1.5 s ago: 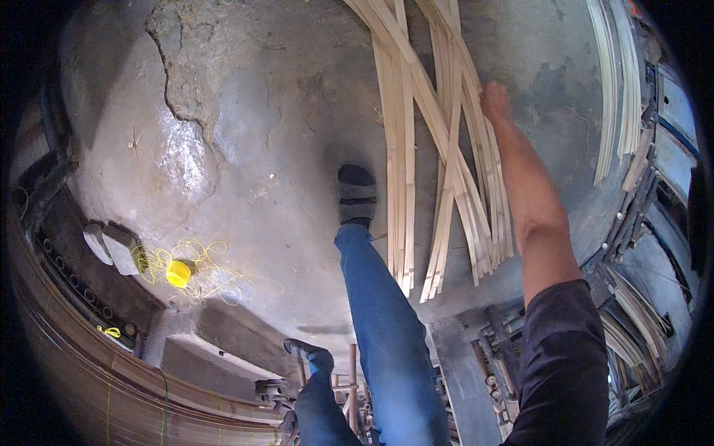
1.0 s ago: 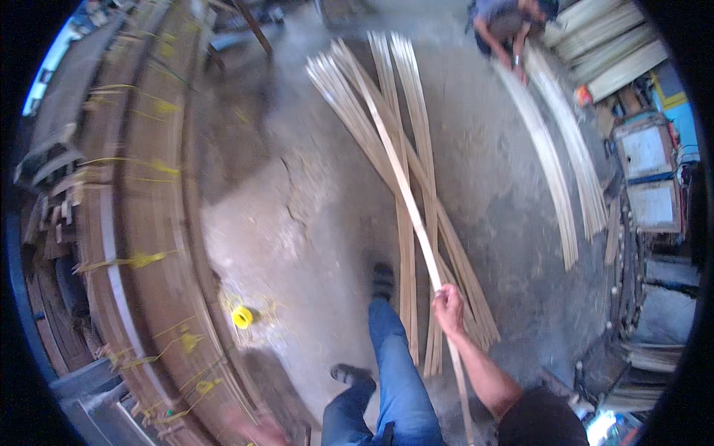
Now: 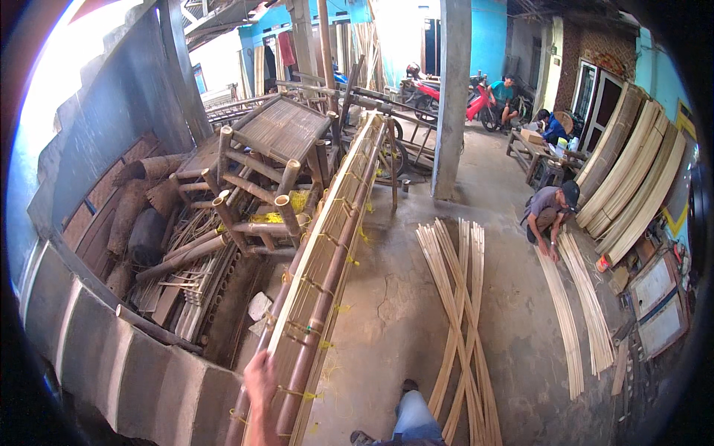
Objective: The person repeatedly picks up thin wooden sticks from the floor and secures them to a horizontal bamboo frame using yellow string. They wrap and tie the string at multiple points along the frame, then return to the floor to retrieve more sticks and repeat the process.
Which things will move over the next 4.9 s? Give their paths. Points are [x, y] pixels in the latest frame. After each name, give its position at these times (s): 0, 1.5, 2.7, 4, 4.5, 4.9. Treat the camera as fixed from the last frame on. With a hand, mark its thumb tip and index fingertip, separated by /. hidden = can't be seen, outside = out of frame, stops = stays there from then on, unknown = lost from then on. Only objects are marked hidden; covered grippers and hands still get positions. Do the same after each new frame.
thin pale wooden stick: [301, 268] [377, 155] [372, 141] [379, 133] [378, 126] [358, 255]
yellow string bundle: hidden [398, 147] [360, 132] hidden hidden hidden
yellow string bundle: hidden hidden hidden [419, 105] [378, 115] [372, 112]
yellow string bundle: hidden hidden hidden [379, 122] [366, 111] [411, 124]
left hand: [279, 357]/[276, 351] [381, 137]/[378, 140] [390, 131]/[388, 132] [396, 120]/[394, 122] [394, 123]/[393, 126] [376, 115]/[379, 117]
right hand: [458, 421]/[459, 421] [458, 214]/[458, 216] [367, 127]/[373, 130] [409, 98]/[408, 100] [372, 111]/[375, 113] [413, 130]/[414, 131]

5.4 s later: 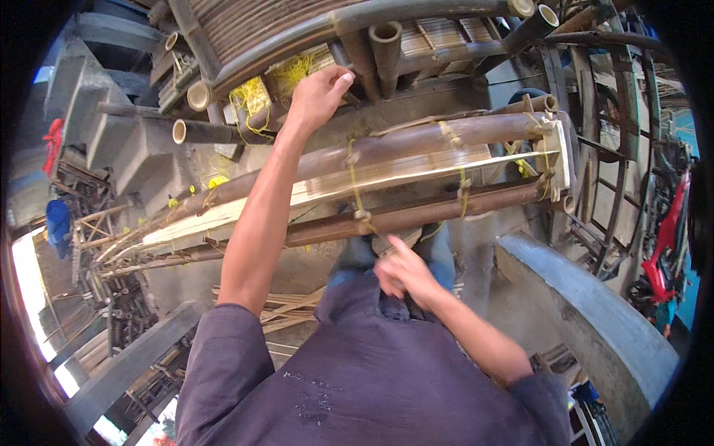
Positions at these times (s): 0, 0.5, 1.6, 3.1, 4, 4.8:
thin pale wooden stick: [223, 214] [236, 211] [237, 211] [203, 225] [208, 219] [202, 220]
yellow string bundle: hidden hidden [299, 251] [214, 186] [273, 138] [275, 156]
yellow string bundle: hidden [278, 159] [278, 159] [278, 159] [268, 268] hidden
left hand: [356, 76]/[353, 76] [363, 186]/[355, 186] [262, 119]/[273, 122] [273, 210]/[273, 208] [243, 137]/[249, 136] [211, 231]/[214, 221]
right hand: [387, 264]/[386, 254] [315, 107]/[338, 107] [441, 136]/[448, 136] [243, 163]/[256, 148] [248, 259]/[248, 253] [179, 272]/[189, 268]

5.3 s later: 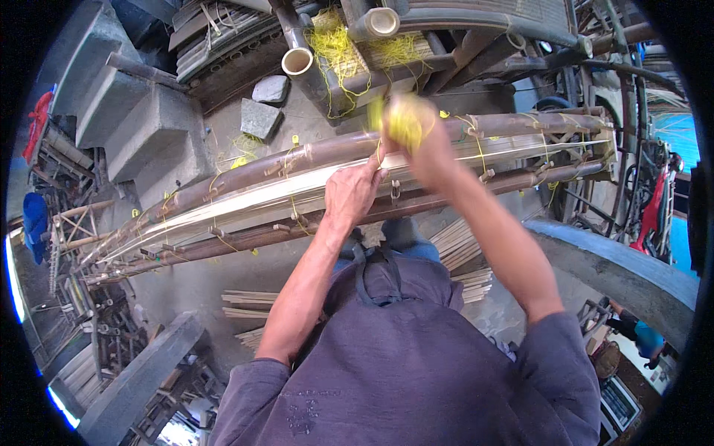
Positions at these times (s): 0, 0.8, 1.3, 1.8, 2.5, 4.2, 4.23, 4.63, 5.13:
thin pale wooden stick: [363, 171] [378, 174] [378, 174] [378, 174] [347, 176] [404, 169] [410, 170] [379, 176] [379, 176]
yellow string bundle: hidden [430, 233] [473, 209] [473, 209] hidden hidden hidden hidden hidden
yellow string bundle: hidden hidden hidden hidden [190, 177] [217, 144] [217, 144] [152, 225] [213, 153]
yellow string bundle: hidden hidden hidden hidden hidden [209, 169] [207, 179] [202, 279] [244, 257]
left hand: [386, 173]/[382, 165] [373, 126]/[369, 135] [389, 199]/[392, 215] [282, 198]/[287, 189] [300, 192]/[297, 190] [229, 213]/[231, 207] [231, 214]/[233, 208] [198, 179]/[217, 190] [178, 139]/[186, 131]
right hand: [380, 146]/[382, 158] [430, 233]/[429, 215] [419, 275]/[435, 260] [413, 264]/[429, 237] [225, 160]/[246, 151] [193, 165]/[201, 166] [196, 166]/[204, 170] [211, 268]/[220, 266] [207, 273]/[218, 259]

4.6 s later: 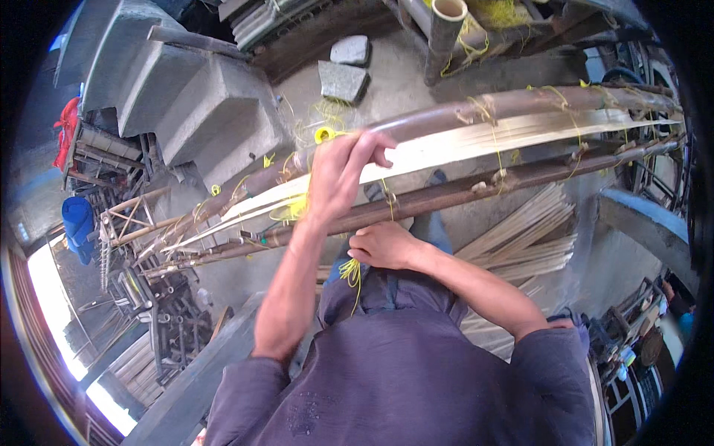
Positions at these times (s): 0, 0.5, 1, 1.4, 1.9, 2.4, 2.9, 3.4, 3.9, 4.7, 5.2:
thin pale wooden stick: [485, 138] [485, 138] [429, 153] [413, 150] [387, 162] [387, 162] [387, 162] [387, 162] [387, 162] [351, 184] [330, 178]
yellow string bundle: [292, 209] [347, 109] hidden hidden hidden hidden hidden hidden hidden hidden hidden
yellow string bundle: [351, 271] [405, 233] hidden hidden hidden hidden hidden hidden hidden hidden hidden
yellow string bundle: hidden hidden [235, 129] [199, 93] [357, 110] [357, 110] hidden hidden hidden hidden hidden
yellow string bundle: hidden hidden hidden hidden hidden hidden [170, 199] [252, 144] hidden hidden hidden
yellow string bundle: hidden hidden hidden hidden hidden hidden [215, 268] [261, 305] hidden hidden hidden
yellow string bundle: hidden hidden hidden hidden hidden hidden hidden hidden hidden [216, 195] [165, 182]
left hand: [372, 133]/[387, 149] [291, 96]/[292, 90] [296, 200]/[295, 195] [291, 203]/[294, 197] [278, 130]/[282, 136] [211, 242]/[220, 231] [182, 215]/[202, 228] [245, 144]/[249, 160] [171, 203]/[177, 193] [214, 237]/[213, 234] [211, 237]/[209, 234]
right hand: [354, 255]/[364, 251] [349, 262]/[356, 242] [218, 156]/[232, 142] [275, 276]/[286, 277] [320, 276]/[313, 265] [184, 241]/[188, 232] [213, 265]/[229, 269] [239, 282]/[251, 281] [257, 230]/[246, 221] [202, 191]/[217, 188] [165, 187]/[171, 193]

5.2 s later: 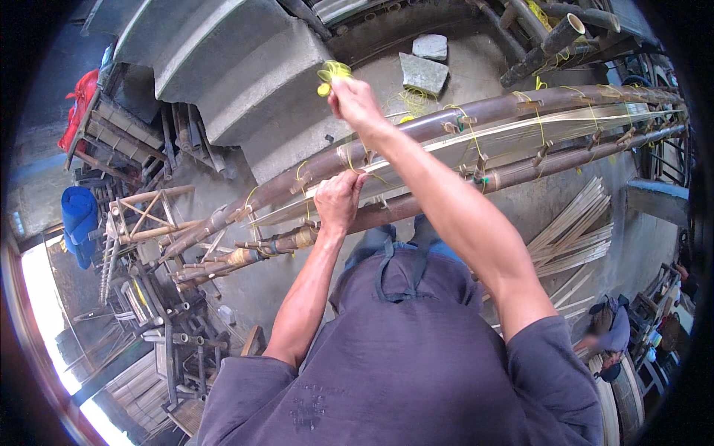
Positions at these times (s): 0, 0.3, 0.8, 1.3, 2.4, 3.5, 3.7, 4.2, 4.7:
thin pale wooden stick: [535, 119] [528, 122] [528, 122] [513, 119] [445, 145] [410, 152] [412, 152] [358, 170] hidden
yellow string bundle: [343, 140] [342, 144] [328, 123] hidden hidden hidden hidden hidden hidden
yellow string bundle: [332, 76] [348, 250] [397, 226] hidden hidden hidden hidden hidden hidden
yellow string bundle: hidden hidden hidden hidden [266, 266] [205, 215] [207, 190] [219, 221] [251, 156]
yellow string bundle: hidden hidden hidden hidden hidden [233, 203] [233, 203] [250, 279] [272, 291]
left hand: [367, 180]/[358, 179] [364, 175]/[364, 177] [310, 117]/[310, 115] [316, 201]/[315, 199] [239, 174]/[249, 167] [267, 232]/[269, 228] [267, 226]/[271, 227] [229, 230]/[242, 231] [251, 156]/[252, 165]
right hand: [329, 85]/[327, 100] [360, 252]/[369, 252] [349, 288]/[352, 250] [224, 141]/[258, 135] [342, 183]/[348, 179] [213, 249]/[216, 246] [200, 178]/[211, 171] [266, 284]/[274, 285] [306, 303]/[315, 285]

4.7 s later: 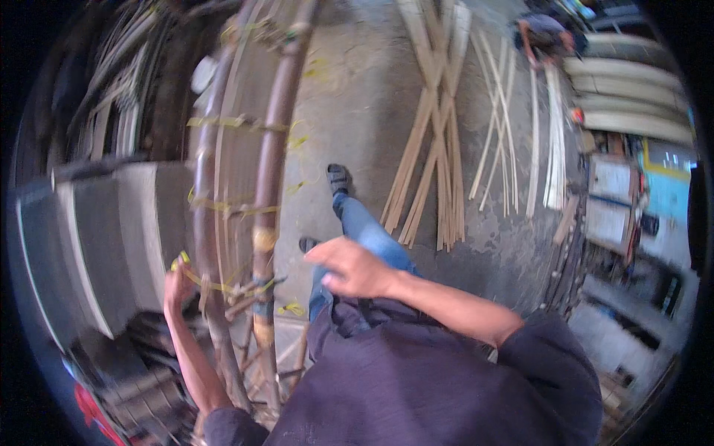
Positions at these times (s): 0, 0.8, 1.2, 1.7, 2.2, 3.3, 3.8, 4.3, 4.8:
thin pale wooden stick: hidden [449, 123] [462, 104] [529, 42] outside outside outside outside outside
left hand: [178, 259]/[189, 267] [221, 122]/[186, 113] [293, 149]/[265, 138] [495, 166]/[486, 163] [296, 68]/[290, 58] outside outside outside outside
right hand: [329, 282]/[312, 257] [444, 132]/[445, 136] [453, 145]/[451, 150] [534, 6]/[536, 7] [436, 185]/[438, 183] outside [465, 24]/[468, 28] outside outside

